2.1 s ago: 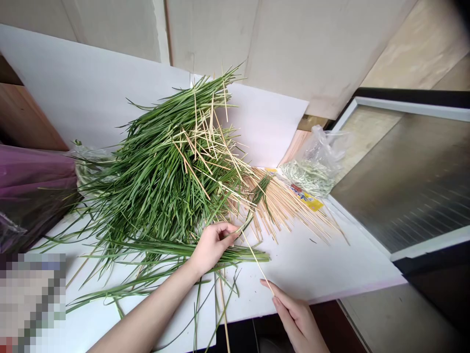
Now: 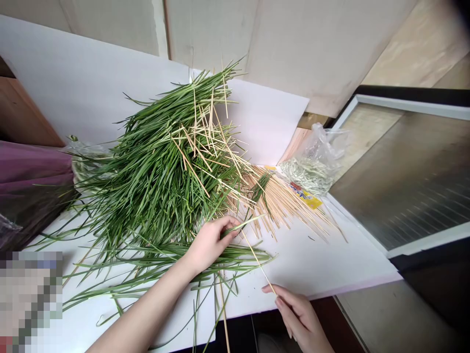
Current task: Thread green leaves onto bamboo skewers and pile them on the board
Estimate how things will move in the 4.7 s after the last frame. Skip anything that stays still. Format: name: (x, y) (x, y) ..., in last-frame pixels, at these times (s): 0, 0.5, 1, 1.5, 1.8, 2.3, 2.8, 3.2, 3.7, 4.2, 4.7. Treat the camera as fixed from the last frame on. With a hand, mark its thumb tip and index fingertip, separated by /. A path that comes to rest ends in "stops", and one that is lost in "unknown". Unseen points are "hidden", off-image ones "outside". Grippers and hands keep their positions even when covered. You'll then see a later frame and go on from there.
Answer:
green chive leaf: (224, 233) (223, 236) (224, 237) (226, 241) (232, 254) (239, 266) (237, 283) (237, 282) (238, 280) stops
green chive leaf: hidden hidden hidden hidden hidden hidden (230, 260) (229, 245) stops
left hand: (237, 232)/(241, 230) (239, 231)/(240, 234) (238, 232)/(237, 237) (241, 233)/(238, 240) (248, 246)/(246, 253) (248, 264)/(262, 267) (244, 271)/(247, 268) (243, 243)/(245, 238) (243, 236)/(245, 231) (243, 237)/(246, 232) (244, 238)/(246, 237)
right hand: (278, 296)/(262, 291) (277, 296)/(262, 290) (276, 294)/(262, 289) (276, 294)/(261, 289) (276, 293)/(261, 288) (278, 293)/(265, 294) (279, 304)/(277, 321) (279, 304)/(277, 319) (279, 297)/(277, 315) (280, 297)/(277, 315) (280, 296)/(274, 311)

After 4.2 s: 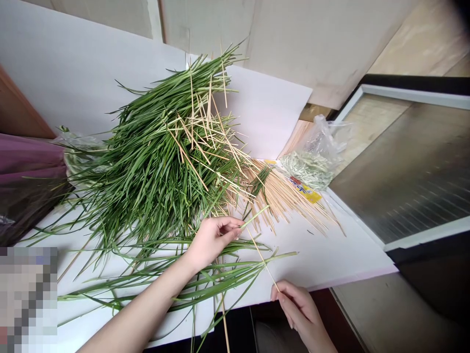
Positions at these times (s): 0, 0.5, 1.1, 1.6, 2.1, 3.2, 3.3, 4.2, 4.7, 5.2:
bamboo skewer: (271, 277) (271, 276) (270, 276) (271, 279) (279, 290) stops
green chive leaf: (226, 236) (227, 237) (231, 254) (237, 267) (236, 269) (237, 267) (236, 267) hidden hidden hidden
green chive leaf: hidden hidden hidden hidden hidden (224, 247) (224, 246) (224, 237) stops
left hand: (242, 231)/(245, 226) (243, 232)/(245, 231) (250, 246)/(251, 248) (256, 259)/(257, 261) (237, 245)/(239, 241) (241, 249)/(245, 246) (241, 251)/(242, 250) (245, 231)/(246, 229) (245, 230)/(243, 229) (246, 234)/(244, 235)
right hand: (278, 289)/(275, 306) (278, 288)/(271, 303) (277, 286)/(267, 298) (277, 287)/(266, 300) (278, 288)/(273, 305) stops

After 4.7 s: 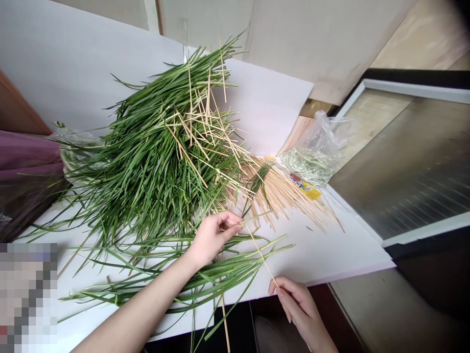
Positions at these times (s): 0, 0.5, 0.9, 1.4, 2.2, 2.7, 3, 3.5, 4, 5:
bamboo skewer: (276, 283) (276, 284) (276, 284) (277, 285) (277, 284) (277, 284) (277, 284) (278, 285) (277, 284) (279, 294)
green chive leaf: (223, 233) (224, 235) (234, 257) (234, 261) hidden hidden hidden hidden hidden hidden
green chive leaf: hidden hidden hidden (226, 244) (226, 229) (226, 230) (227, 229) (227, 232) (235, 253) (236, 260)
left hand: (244, 227)/(243, 225) (245, 230)/(244, 232) (250, 246)/(256, 248) (239, 242)/(241, 241) (243, 225)/(243, 223) (243, 227)/(244, 225) (243, 226)/(244, 225) (243, 227)/(244, 228) (248, 243)/(252, 244) (240, 246)/(244, 239)
right hand: (276, 285)/(271, 300) (276, 284)/(270, 299) (277, 284)/(270, 298) (277, 285)/(272, 300) (276, 284)/(273, 301) (277, 284)/(272, 300) (278, 284)/(273, 300) (277, 284)/(272, 299) (278, 283)/(270, 297) (277, 296)/(281, 314)

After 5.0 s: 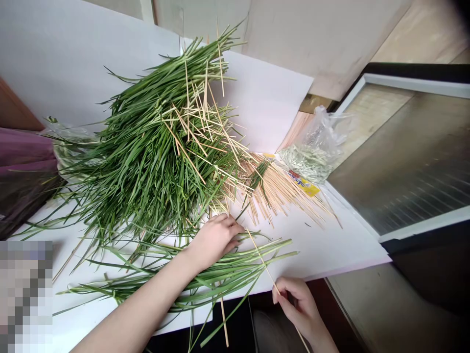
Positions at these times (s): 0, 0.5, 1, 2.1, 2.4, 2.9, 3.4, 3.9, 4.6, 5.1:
green chive leaf: (224, 238) (223, 238) (222, 227) (219, 230) (220, 230) (222, 232) (222, 231) (222, 232) (223, 232) (227, 241)
left hand: (239, 242)/(243, 236) (236, 239)/(240, 240) (240, 223)/(240, 221) (236, 221)/(243, 217) (239, 223)/(246, 218) (244, 227)/(247, 226) (242, 227)/(245, 227) (241, 227)/(246, 229) (243, 228)/(247, 227) (248, 237)/(253, 242)
right hand: (275, 291)/(279, 309) (275, 290)/(280, 308) (275, 286)/(281, 305) (275, 284)/(287, 306) stops

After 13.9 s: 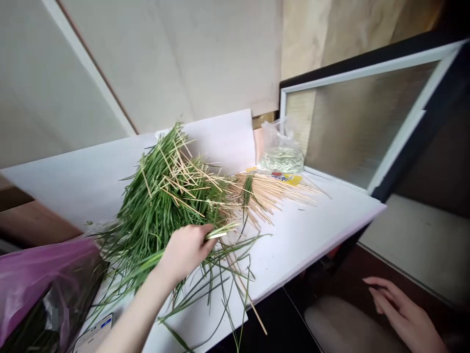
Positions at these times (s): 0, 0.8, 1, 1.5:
small bunch of chive leaves: (158, 258) (179, 273) stops
left hand: (213, 236)/(209, 246) (233, 252)/(237, 248) (229, 249)/(236, 248) (228, 253)/(234, 254)
right hand: (372, 287)/(367, 283) (303, 217)/(301, 218) (285, 200)/(288, 199) (292, 205)/(295, 202)

